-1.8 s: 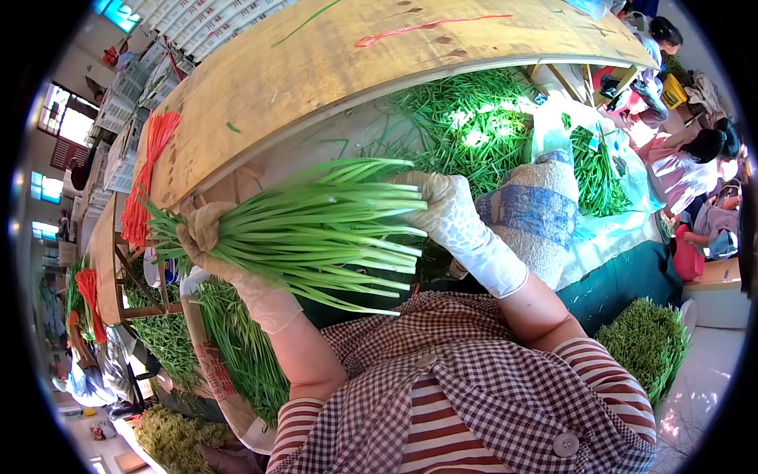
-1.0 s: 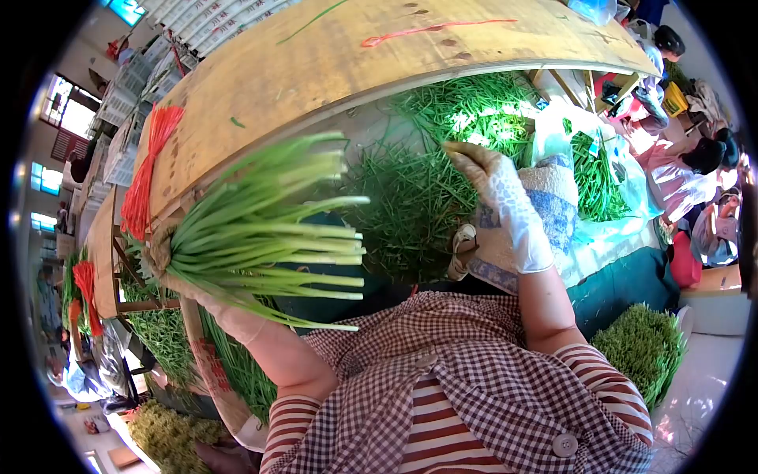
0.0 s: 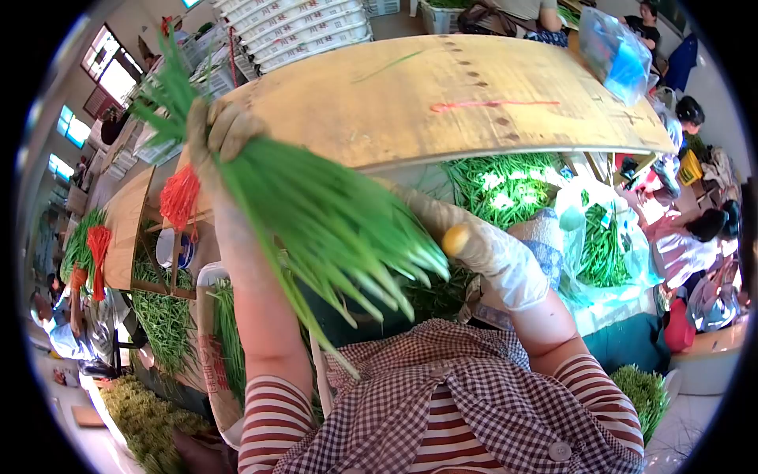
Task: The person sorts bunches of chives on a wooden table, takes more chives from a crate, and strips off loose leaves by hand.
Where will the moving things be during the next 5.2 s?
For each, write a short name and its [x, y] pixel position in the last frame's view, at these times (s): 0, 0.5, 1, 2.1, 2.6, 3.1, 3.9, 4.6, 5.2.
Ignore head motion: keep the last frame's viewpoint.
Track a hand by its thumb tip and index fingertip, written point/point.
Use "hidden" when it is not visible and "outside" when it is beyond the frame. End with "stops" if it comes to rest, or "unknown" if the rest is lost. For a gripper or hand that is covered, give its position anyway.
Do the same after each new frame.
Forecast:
bunch of green chives: [302, 207] [303, 94] [303, 94] [303, 94] [303, 94] [291, 90] [272, 171] [291, 143] [274, 148]
left hand: [196, 103]/[204, 129] [236, 119]/[231, 120] [302, 183]/[306, 188] [308, 169]/[317, 172] [250, 144]/[259, 148] [271, 166]/[278, 173] [296, 196]/[314, 195] [314, 175]/[333, 176] [307, 168]/[316, 168]
right hand: [406, 262]/[373, 191] [390, 97]/[393, 72] [318, 202]/[327, 190] [325, 191]/[331, 194] [339, 58]/[344, 64] [338, 103]/[349, 106] [339, 36]/[329, 46] [337, 188]/[338, 180] [345, 206]/[355, 199]

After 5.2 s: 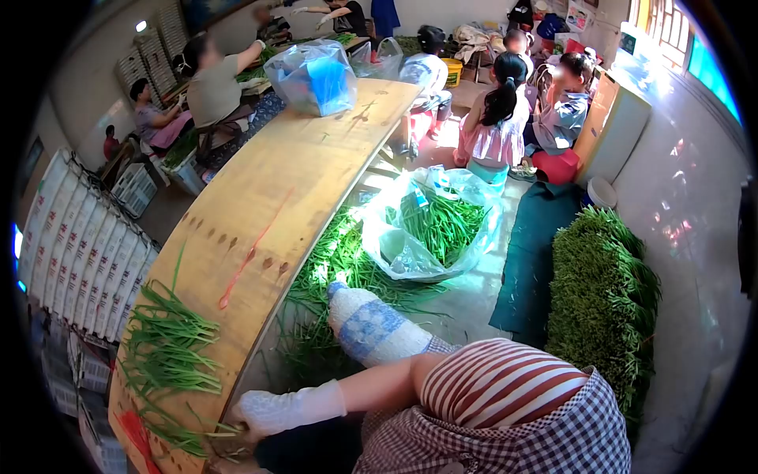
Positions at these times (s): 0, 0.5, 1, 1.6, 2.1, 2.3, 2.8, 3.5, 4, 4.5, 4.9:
bunch of green chives: [175, 433] [172, 441] [177, 434] [184, 445] [181, 439] [182, 431] [182, 416] [185, 421] stops
left hand: [205, 426]/[209, 418] [200, 436]/[205, 433] [211, 420]/[216, 414] [201, 435]/[205, 428] [210, 425]/[213, 420] [212, 418]/[216, 413] [221, 421]/[223, 411] [226, 425]/[229, 415] [216, 421]/[223, 418] [210, 426]/[215, 422] [221, 422]/[224, 414]
right hand: [246, 439]/[246, 427] [221, 384]/[220, 378] [243, 429]/[242, 415] [247, 431]/[250, 423] [222, 392]/[225, 386] [226, 423]/[224, 409] [228, 413]/[233, 398] [237, 396]/[240, 384] [224, 419]/[227, 407] [202, 356]/[197, 356] [238, 392]/[243, 381]

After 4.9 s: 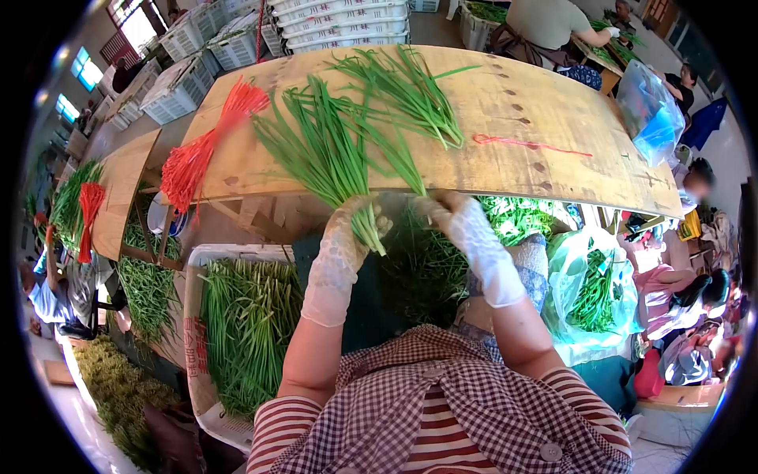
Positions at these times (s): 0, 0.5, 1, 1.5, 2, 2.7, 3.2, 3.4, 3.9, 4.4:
bunch of green chives: [326, 150] [328, 161] [326, 170] [324, 161] [319, 138] [311, 146] [330, 154] [335, 153] [336, 152] [339, 159]
left hand: [365, 196]/[374, 195] [383, 204]/[384, 198] [381, 228]/[381, 213] [377, 205]/[377, 189] [378, 171]/[380, 172] [372, 182]/[378, 180] [389, 186]/[385, 182] [395, 193]/[391, 185] [391, 192]/[385, 184] [394, 208]/[381, 194]
right hand: [424, 202]/[431, 200] [412, 223]/[408, 199] [375, 186]/[384, 184] [402, 216]/[412, 203] [448, 140]/[451, 136] [415, 162]/[433, 161] [409, 203]/[417, 202] [415, 207]/[424, 203] [412, 217]/[413, 215] [405, 211]/[405, 214]

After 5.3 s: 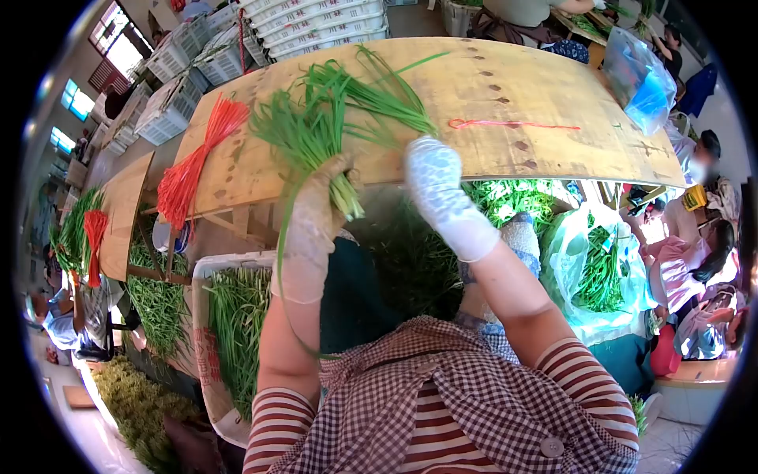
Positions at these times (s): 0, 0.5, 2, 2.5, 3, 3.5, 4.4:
bunch of green chives: [308, 133] [285, 124] [301, 158] [307, 162] [283, 161] [289, 155] [297, 137]
left hand: [343, 157]/[347, 156] [336, 147]/[344, 145] [359, 192]/[365, 189] [368, 199]/[365, 191] [329, 187]/[335, 184] [335, 193]/[341, 183] [346, 168]/[350, 165]
right hand: [413, 154]/[420, 154] [435, 127]/[447, 127] [384, 194]/[385, 183] [383, 207]/[391, 185] [402, 228]/[404, 226] [415, 251]/[412, 247] [416, 171]/[426, 166]

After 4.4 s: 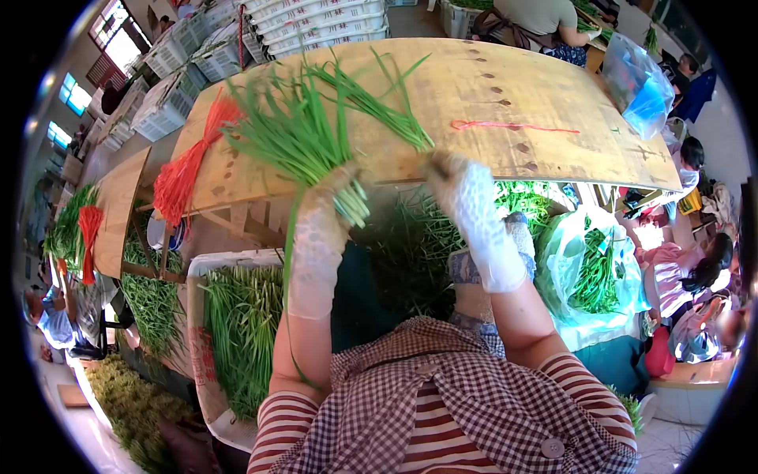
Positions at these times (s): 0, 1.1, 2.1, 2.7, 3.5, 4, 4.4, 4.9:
bunch of green chives: [302, 133] [319, 157] [323, 130] [318, 138] [324, 159] [319, 175] [430, 315] outside
left hand: [351, 166]/[355, 163] [382, 201]/[385, 194] [396, 154]/[410, 151] [390, 154]/[399, 153] [412, 180]/[422, 175] [414, 206]/[421, 197] [329, 236]/[343, 229] [433, 250]/[444, 225]
right hand: [420, 170]/[430, 166] [393, 218]/[394, 206] [403, 180]/[407, 164] [424, 186]/[430, 185] [425, 158]/[435, 142] [415, 234]/[408, 162] [498, 299]/[475, 290] [523, 49]/[515, 10]

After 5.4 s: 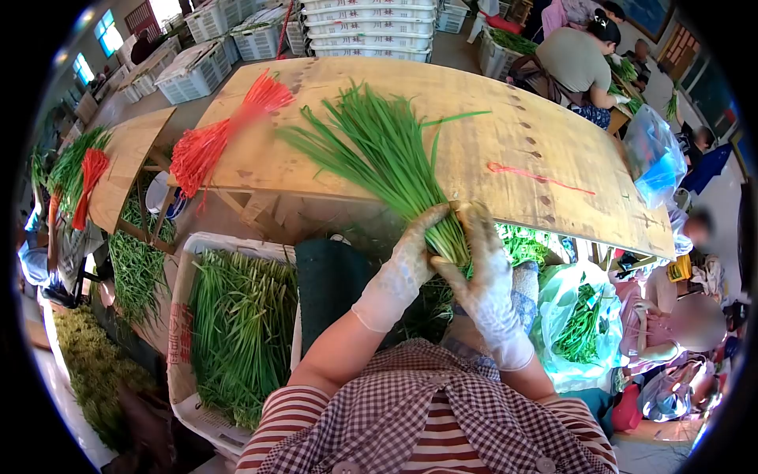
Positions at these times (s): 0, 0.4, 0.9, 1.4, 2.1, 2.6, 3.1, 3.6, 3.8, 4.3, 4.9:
bunch of green chives: [385, 160] [397, 166] [429, 173] [430, 213] [560, 92] [529, 146] stops
left hand: [443, 207]/[452, 203] [459, 215]/[468, 213] [466, 321]/[464, 285] [450, 258]/[450, 245] [499, 171]/[502, 154] [507, 177]/[508, 171] [427, 225]/[433, 202] [264, 378]/[247, 368] [260, 342]/[223, 321] [269, 314]/[243, 289] [267, 330]/[257, 320]
right hand: [452, 252]/[475, 209] [513, 235]/[493, 207] [445, 260]/[448, 243] [462, 294]/[440, 282] [556, 174]/[572, 165] [546, 194]/[550, 201] [521, 281]/[536, 259] [352, 305]/[346, 285] [301, 331]/[295, 313] [281, 335]/[277, 320] [246, 314]/[255, 304]

